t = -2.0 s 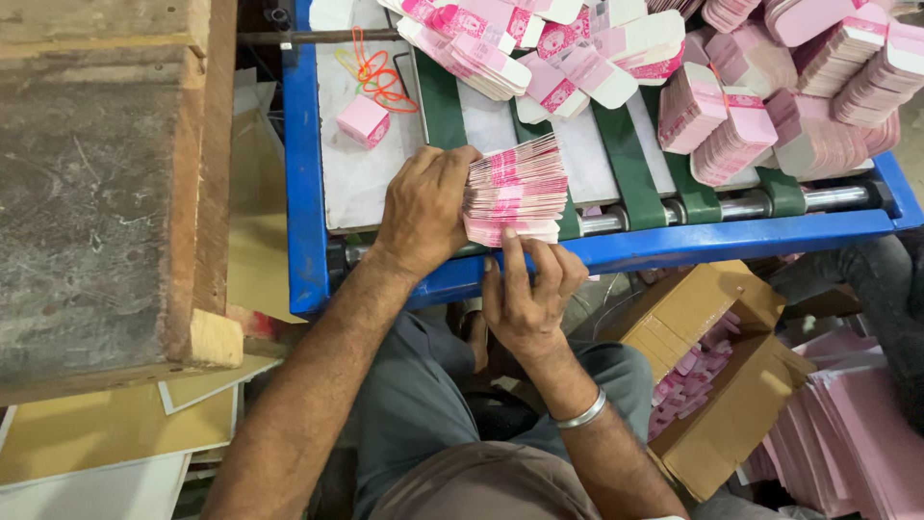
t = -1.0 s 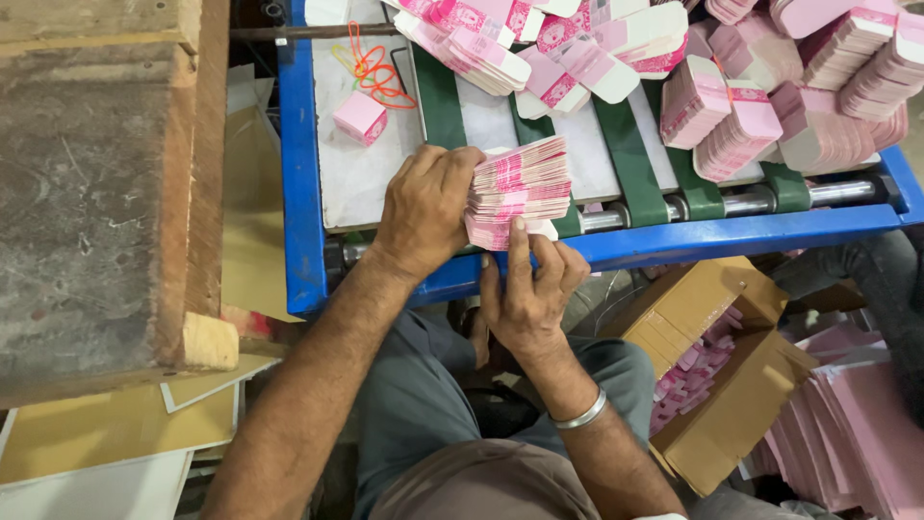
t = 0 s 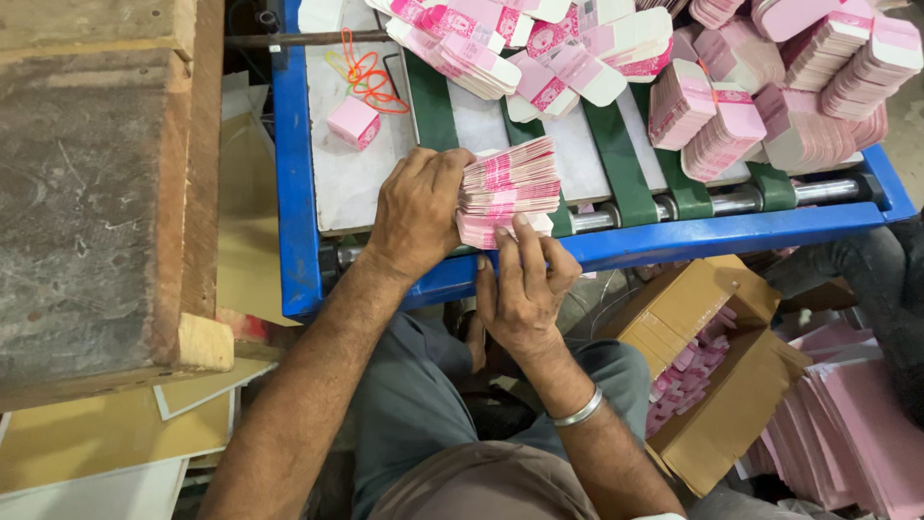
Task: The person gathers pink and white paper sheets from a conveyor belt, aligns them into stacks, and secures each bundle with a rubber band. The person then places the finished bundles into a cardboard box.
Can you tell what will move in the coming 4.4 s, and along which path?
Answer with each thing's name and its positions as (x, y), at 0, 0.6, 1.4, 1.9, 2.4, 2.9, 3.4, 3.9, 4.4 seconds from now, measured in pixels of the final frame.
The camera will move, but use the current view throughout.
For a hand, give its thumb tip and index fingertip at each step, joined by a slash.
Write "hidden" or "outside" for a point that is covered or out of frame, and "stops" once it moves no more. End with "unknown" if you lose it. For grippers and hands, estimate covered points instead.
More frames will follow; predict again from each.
right hand: (489, 255)/(502, 227) (488, 255)/(502, 228) (485, 255)/(508, 217) (488, 253)/(504, 222) (491, 251)/(506, 220) (490, 251)/(505, 220) (487, 254)/(513, 210) (492, 254)/(504, 216) (489, 253)/(506, 217)

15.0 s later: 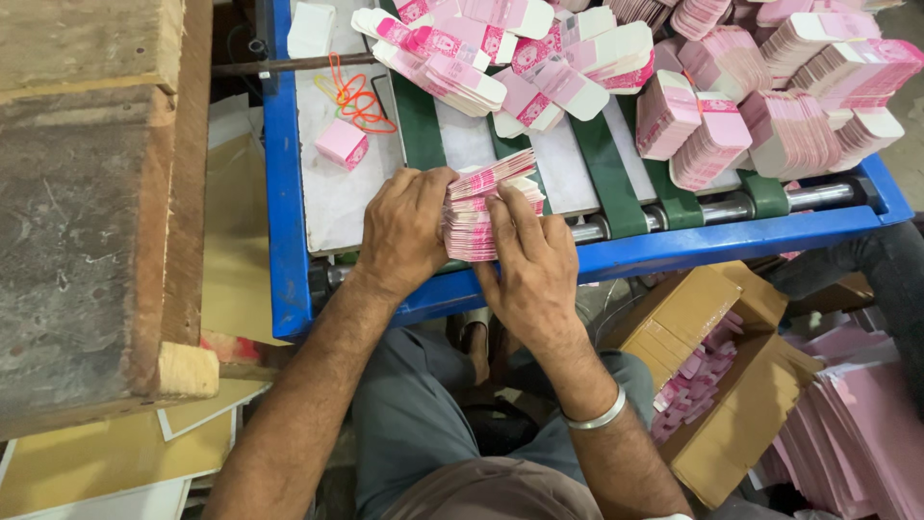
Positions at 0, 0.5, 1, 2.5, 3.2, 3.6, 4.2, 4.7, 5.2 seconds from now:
stack of pink and white paper sheets: (488, 205) (488, 206) (487, 206) (487, 208) (487, 207) (485, 209) (485, 208) (483, 208) (460, 204)
left hand: (470, 217)/(453, 176) (470, 218)/(451, 175) (467, 216)/(451, 177) (465, 218)/(452, 180) (468, 221)/(450, 179) (467, 221)/(450, 179) (464, 218)/(449, 180) (460, 217)/(446, 179) (452, 249)/(438, 167)
right hand: (481, 256)/(493, 194) (480, 253)/(492, 194) (481, 259)/(493, 194) (481, 259)/(489, 191) (482, 257)/(488, 191) (483, 256)/(487, 187) (488, 254)/(487, 178) (486, 254)/(484, 179) (470, 245)/(456, 162)

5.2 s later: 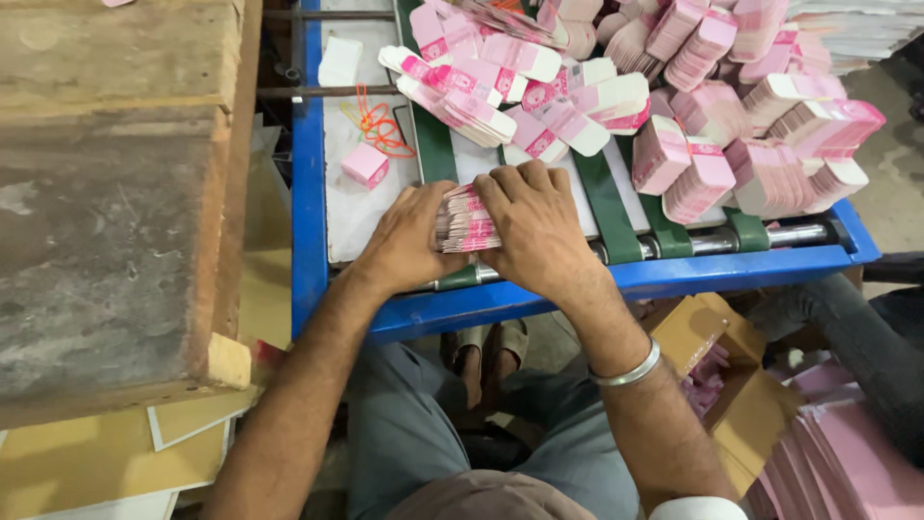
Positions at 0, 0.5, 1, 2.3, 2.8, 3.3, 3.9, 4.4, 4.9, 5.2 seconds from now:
stack of pink and white paper sheets: (476, 218) (466, 215) (467, 225) (463, 225) (466, 222) (461, 224) (451, 224) (469, 231) stops
flat pink and white paper sheet: hidden hidden (488, 173) (494, 78) (483, 100) stops
left hand: (465, 259)/(457, 183) (460, 228)/(446, 180) (459, 174)/(450, 168) (473, 59)/(480, 56) (456, 76)/(464, 65) (462, 288)/(450, 180) (437, 275)/(415, 190) (447, 283)/(410, 186) (450, 282)/(423, 210) (454, 276)/(406, 187)
right hand: (485, 256)/(477, 180) (485, 256)/(474, 189) (485, 265)/(480, 192) (497, 269)/(480, 189) (497, 268)/(481, 186) (481, 258)/(472, 198) (462, 263)/(450, 181) (493, 261)/(501, 169) (482, 256)/(505, 185) (499, 211)/(499, 185)

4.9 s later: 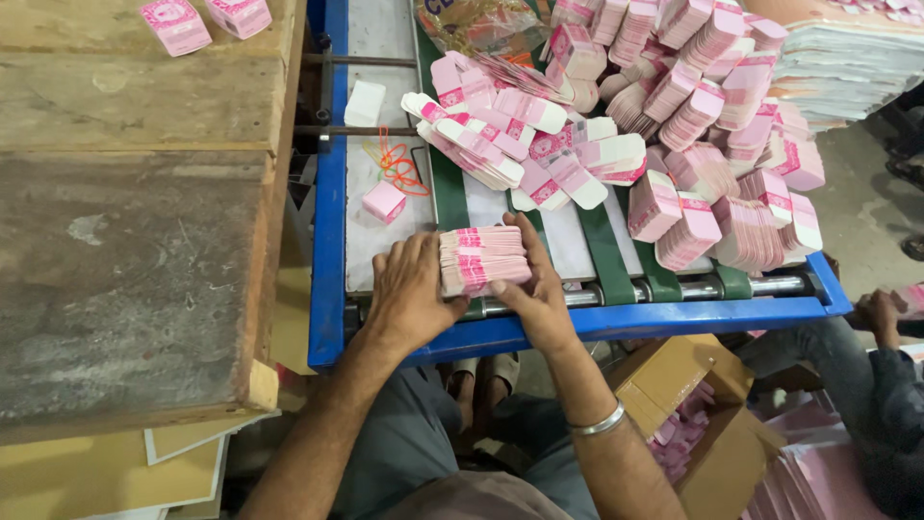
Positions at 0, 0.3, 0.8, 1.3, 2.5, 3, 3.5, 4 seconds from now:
stack of pink and white paper sheets: (484, 260) (481, 255) (483, 248) (486, 253) (490, 310) (485, 262) (469, 251) (462, 250)
left hand: (462, 304)/(441, 237) (466, 299)/(428, 215) (468, 303)/(425, 219) (478, 296)/(428, 210) (456, 300)/(464, 286) (464, 239)/(492, 237) (452, 288)/(455, 222) (453, 276)/(423, 194)
right hand: (495, 282)/(518, 218) (511, 242)/(511, 216) (519, 251)/(528, 211) (525, 254)/(517, 217) (526, 300)/(496, 280) (508, 296)/(488, 252) (484, 289)/(486, 229) (481, 293)/(486, 217)

